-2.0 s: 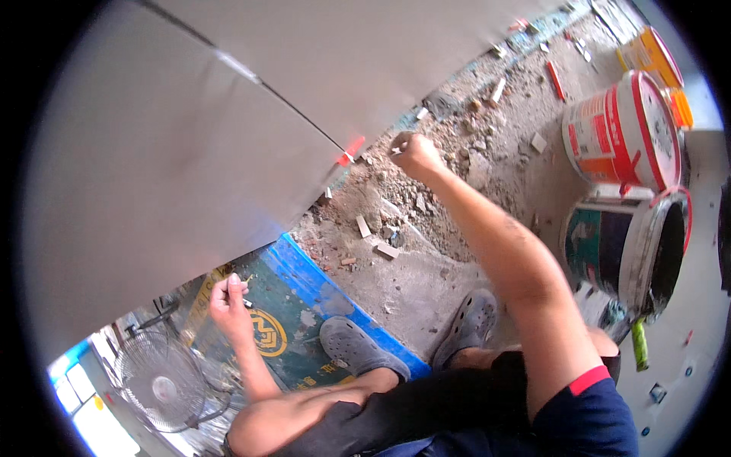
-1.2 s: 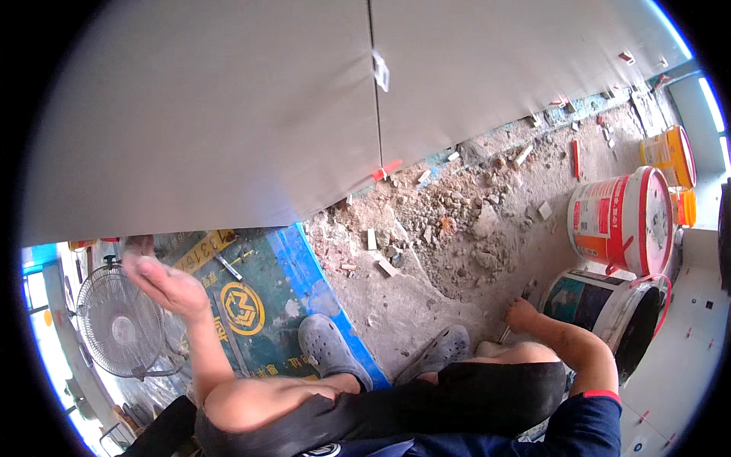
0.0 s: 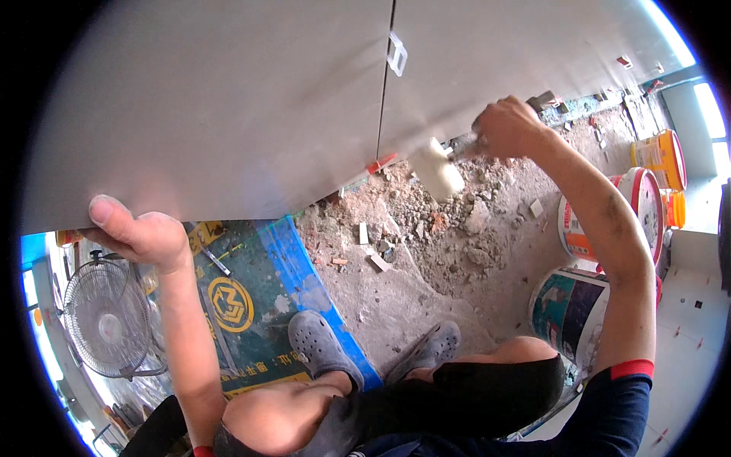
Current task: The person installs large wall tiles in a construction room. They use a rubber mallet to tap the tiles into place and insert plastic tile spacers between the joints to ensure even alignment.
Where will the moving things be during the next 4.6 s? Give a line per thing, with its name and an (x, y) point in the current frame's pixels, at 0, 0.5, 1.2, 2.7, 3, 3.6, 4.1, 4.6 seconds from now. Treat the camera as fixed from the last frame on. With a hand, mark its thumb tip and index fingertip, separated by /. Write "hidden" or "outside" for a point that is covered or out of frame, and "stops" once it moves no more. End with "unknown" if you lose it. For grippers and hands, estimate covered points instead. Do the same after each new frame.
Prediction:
white-headed rubber mallet: (450, 162) (488, 238) (500, 293) (501, 292) (496, 290) (505, 290) (507, 297) hidden
left hand: (104, 199)/(63, 190) (291, 260)/(299, 212) (327, 193)/(354, 166) (332, 228)/(349, 204) (337, 203)/(356, 185) (400, 266)/(389, 260) (324, 184)/(309, 178) (687, 115)/(674, 81)
right hand: (467, 159)/(488, 141) (494, 265)/(499, 274) (487, 317)/(491, 319) (478, 310)/(493, 313) (473, 309)/(486, 312) (470, 311)/(483, 310) (453, 430)/(445, 430) (622, 371)/(615, 363)

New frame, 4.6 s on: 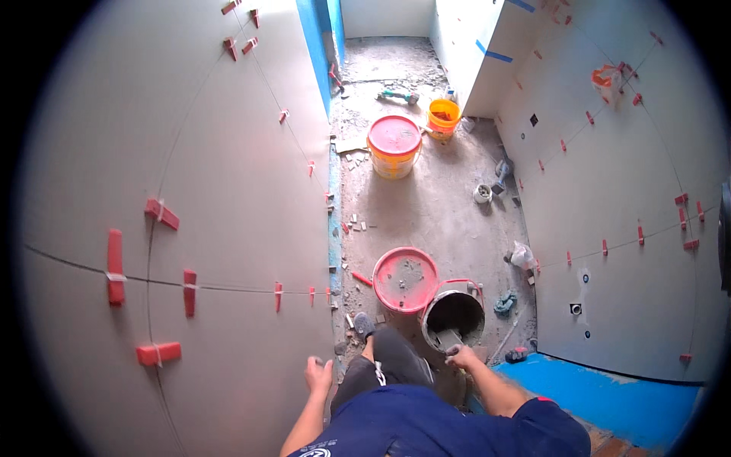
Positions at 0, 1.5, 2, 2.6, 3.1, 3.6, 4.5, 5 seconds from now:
handful of red tile wedges: hidden hidden hidden (441, 130) (441, 134) (448, 117) (468, 131) (491, 188)
left hand: (333, 361)/(321, 361) (403, 132)/(401, 133) (454, 230)/(453, 235) (488, 201)/(494, 204) (507, 216)/(514, 219) (476, 183)/(483, 188) (460, 134)/(458, 133) (490, 195)/(496, 191)
right hand: (444, 362)/(447, 354) (408, 102)/(412, 108) (454, 104)/(457, 109) (440, 131)/(440, 125) (438, 135)/(441, 132) (447, 112)/(446, 118) (475, 125)/(469, 136) (493, 180)/(492, 181)

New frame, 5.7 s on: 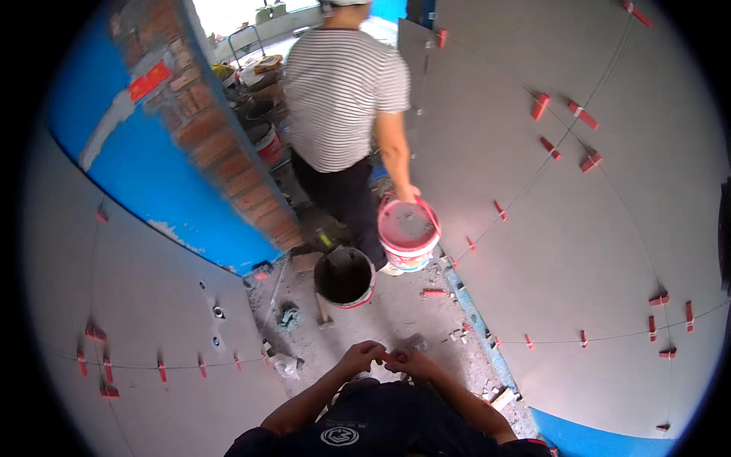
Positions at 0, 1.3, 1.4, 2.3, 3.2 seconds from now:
handful of red tile wedges: (389, 358) (417, 193) (416, 189) (424, 59) (425, 56)
left hand: (382, 351)/(383, 351) (401, 197)/(401, 200) (401, 190)/(402, 194) (424, 57)/(417, 61) (426, 53)/(420, 58)
right hand: (387, 367)/(391, 360) (429, 186)/(430, 192) (428, 181)/(430, 187) (492, 47)/(497, 54) (497, 51)/(496, 58)

